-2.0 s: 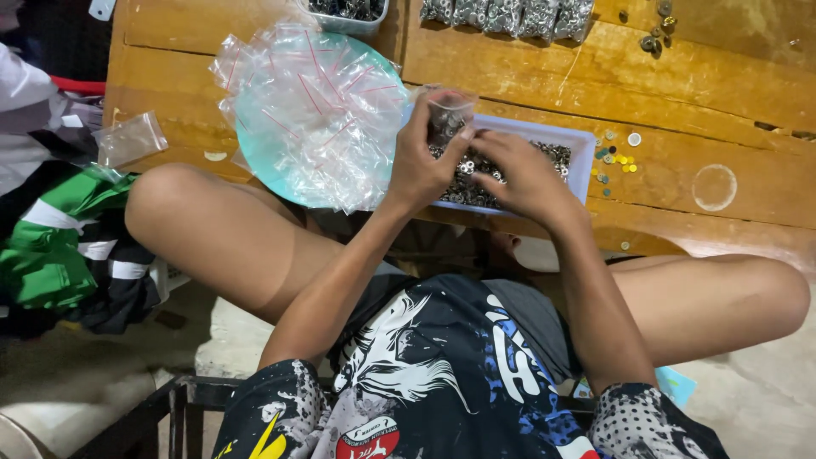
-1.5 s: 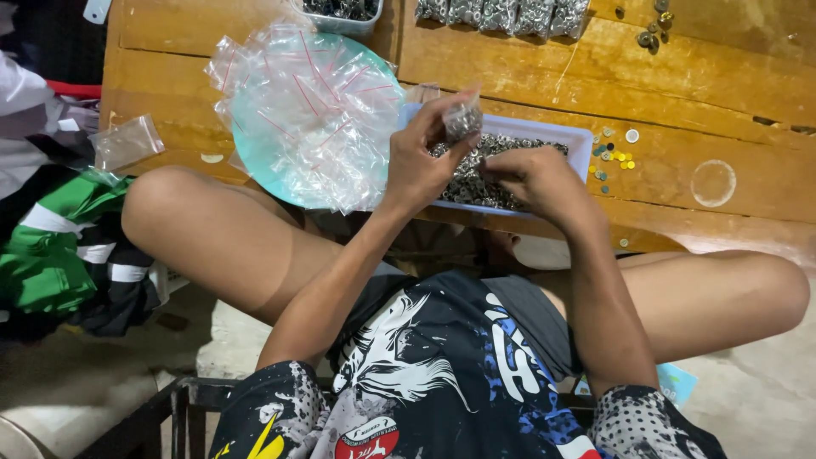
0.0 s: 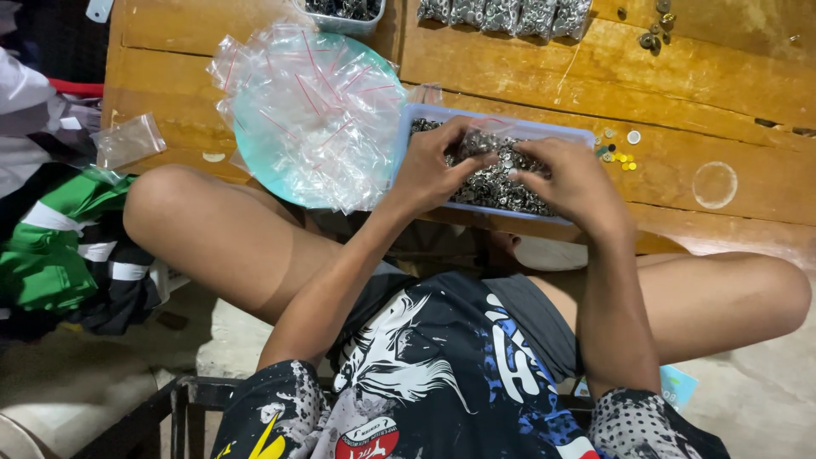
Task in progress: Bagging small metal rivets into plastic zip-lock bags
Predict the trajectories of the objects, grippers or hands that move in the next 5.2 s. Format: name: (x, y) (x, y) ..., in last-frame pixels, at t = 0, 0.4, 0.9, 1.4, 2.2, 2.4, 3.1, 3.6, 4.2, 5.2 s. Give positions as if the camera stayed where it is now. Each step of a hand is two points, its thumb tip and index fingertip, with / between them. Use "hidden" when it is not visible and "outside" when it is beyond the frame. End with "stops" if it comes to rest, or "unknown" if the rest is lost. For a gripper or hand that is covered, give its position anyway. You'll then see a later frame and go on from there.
small clear zip-lock bag of metal rivets: (478, 140) (472, 134) (484, 142) (495, 156) (490, 154) (470, 135) (469, 126) (489, 154) (491, 158) (482, 142)
left hand: (495, 153)/(491, 130) (499, 145)/(493, 113) (503, 149)/(490, 145) (496, 176)/(493, 157) (495, 170)/(496, 158) (492, 140)/(490, 131) (486, 141)/(481, 117) (494, 176)/(482, 154) (495, 175)/(490, 157) (497, 155)/(490, 139)
right hand: (518, 174)/(512, 145) (506, 179)/(489, 161) (529, 162)/(513, 145) (520, 148)/(507, 142) (531, 149)/(518, 132) (514, 158)/(507, 136) (516, 171)/(495, 156) (522, 147)/(516, 137) (519, 152)/(511, 140) (518, 175)/(501, 161)

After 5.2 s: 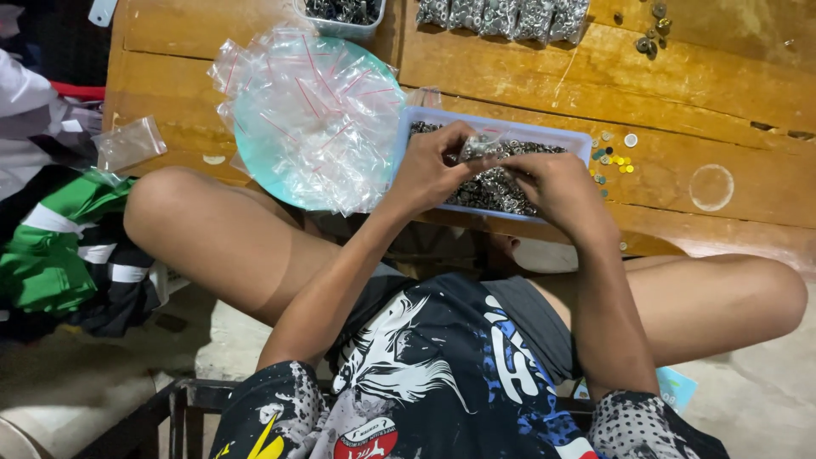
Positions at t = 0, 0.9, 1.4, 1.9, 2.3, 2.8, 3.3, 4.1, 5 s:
small clear zip-lock bag of metal rivets: (479, 147) (488, 157) (486, 158) (483, 152) (457, 131) (474, 140) (486, 157) (456, 127) (489, 156)
left hand: (494, 159)/(487, 144) (491, 176)/(489, 157) (492, 177)/(490, 154) (497, 168)/(493, 147) (485, 140)/(469, 111) (494, 152)/(488, 129) (498, 172)/(493, 140) (477, 133)/(463, 106) (500, 173)/(496, 145)
right hand: (515, 178)/(498, 165) (527, 149)/(518, 134) (499, 155)/(488, 137) (523, 147)/(511, 134) (492, 181)/(481, 173) (517, 155)/(512, 146) (518, 157)/(506, 138) (482, 191)/(472, 174) (516, 160)/(509, 140)

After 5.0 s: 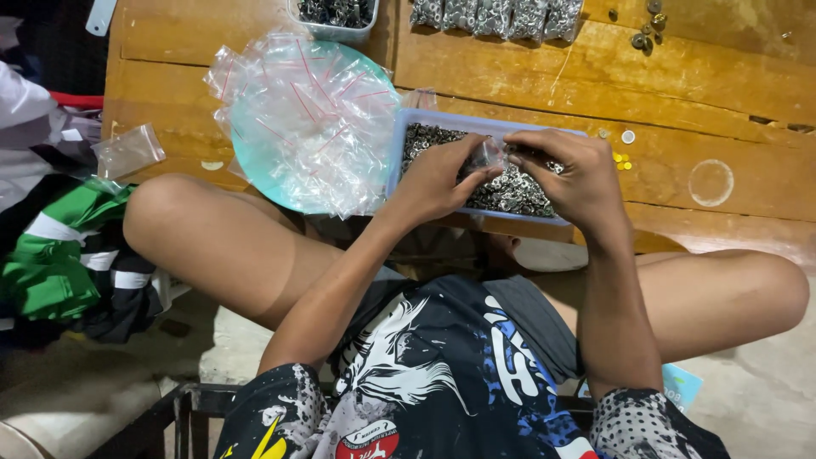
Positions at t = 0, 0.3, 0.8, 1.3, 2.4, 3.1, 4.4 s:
small clear zip-lock bag of metal rivets: (485, 156) (486, 157) (491, 161) (492, 161) (457, 135) (489, 161) (474, 147)
left hand: (496, 172)/(492, 144) (492, 178)/(493, 147) (494, 186)/(500, 147) (496, 188)/(505, 146) (483, 144)/(473, 115) (495, 183)/(496, 148) (491, 155)/(488, 150)
right hand: (512, 159)/(504, 140) (511, 158)/(502, 139) (511, 159)/(504, 142) (518, 154)/(508, 140) (507, 174)/(493, 166) (508, 147)/(503, 141) (509, 179)/(493, 167)

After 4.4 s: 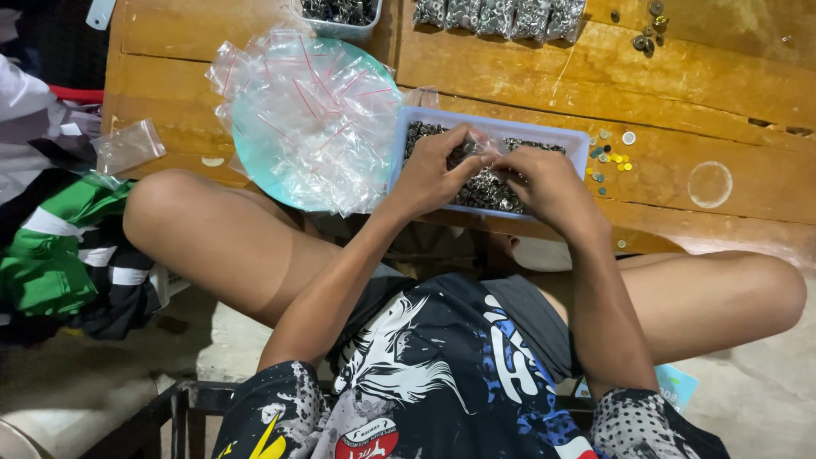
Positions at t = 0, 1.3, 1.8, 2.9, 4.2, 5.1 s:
small clear zip-lock bag of metal rivets: (476, 147) (475, 148) (476, 148) (471, 146) (486, 162) (455, 142)
left hand: (493, 154)/(489, 149) (496, 161)/(492, 142) (496, 163)/(494, 147) (491, 161)/(486, 136) (497, 182)/(492, 161) (488, 150)/(478, 134)
right hand: (509, 178)/(494, 167) (523, 146)/(512, 136) (518, 144)/(510, 129) (516, 166)/(509, 154) (511, 166)/(502, 149) (473, 170)/(475, 161)

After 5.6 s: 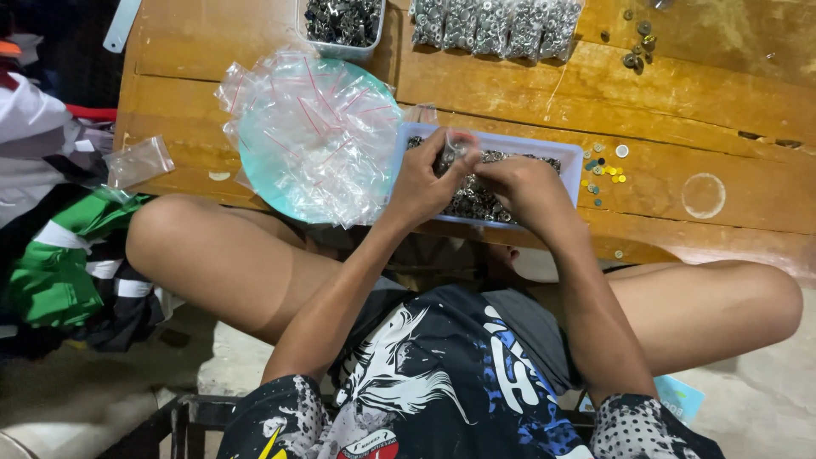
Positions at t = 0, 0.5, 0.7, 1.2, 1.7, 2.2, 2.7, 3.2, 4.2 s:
small clear zip-lock bag of metal rivets: (455, 152) (483, 167) (483, 169) (442, 131) (437, 124) (437, 116) (436, 123) (461, 148) (465, 158)
left hand: (480, 152)/(474, 146) (499, 181)/(499, 154) (494, 186)/(494, 155) (464, 147)/(451, 109) (453, 133)/(447, 105) (452, 122)/(452, 94) (451, 126)/(449, 105) (487, 157)/(478, 136) (485, 173)/(480, 147)
right hand: (498, 189)/(474, 171) (516, 165)/(505, 153) (513, 169)/(499, 155) (467, 176)/(458, 154) (459, 203)/(451, 190) (438, 183)/(444, 175) (464, 195)/(461, 195) (514, 169)/(508, 160) (487, 186)/(486, 157)

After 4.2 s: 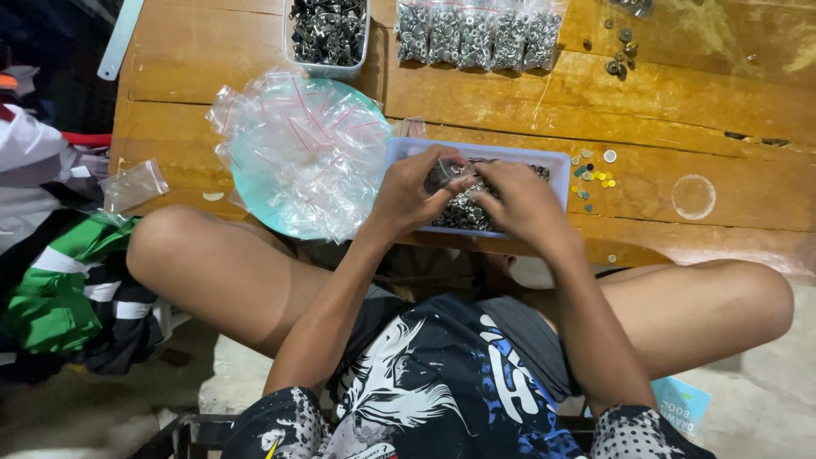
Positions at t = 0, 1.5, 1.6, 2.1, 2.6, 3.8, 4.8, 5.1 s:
small clear zip-lock bag of metal rivets: (450, 172) (462, 175) (461, 174) (458, 173) (467, 181) (465, 179) (468, 183) (472, 181)
left hand: (471, 186)/(464, 161) (479, 189)/(476, 164) (474, 187)/(472, 167) (478, 189)/(463, 167) (471, 200)/(469, 171) (483, 198)/(479, 177) (474, 214)/(479, 179) (479, 191)/(486, 165)
right hand: (475, 197)/(473, 169) (497, 187)/(484, 174) (495, 188)/(484, 173) (499, 181)/(490, 167) (482, 176)/(468, 166) (482, 174)/(483, 166) stops

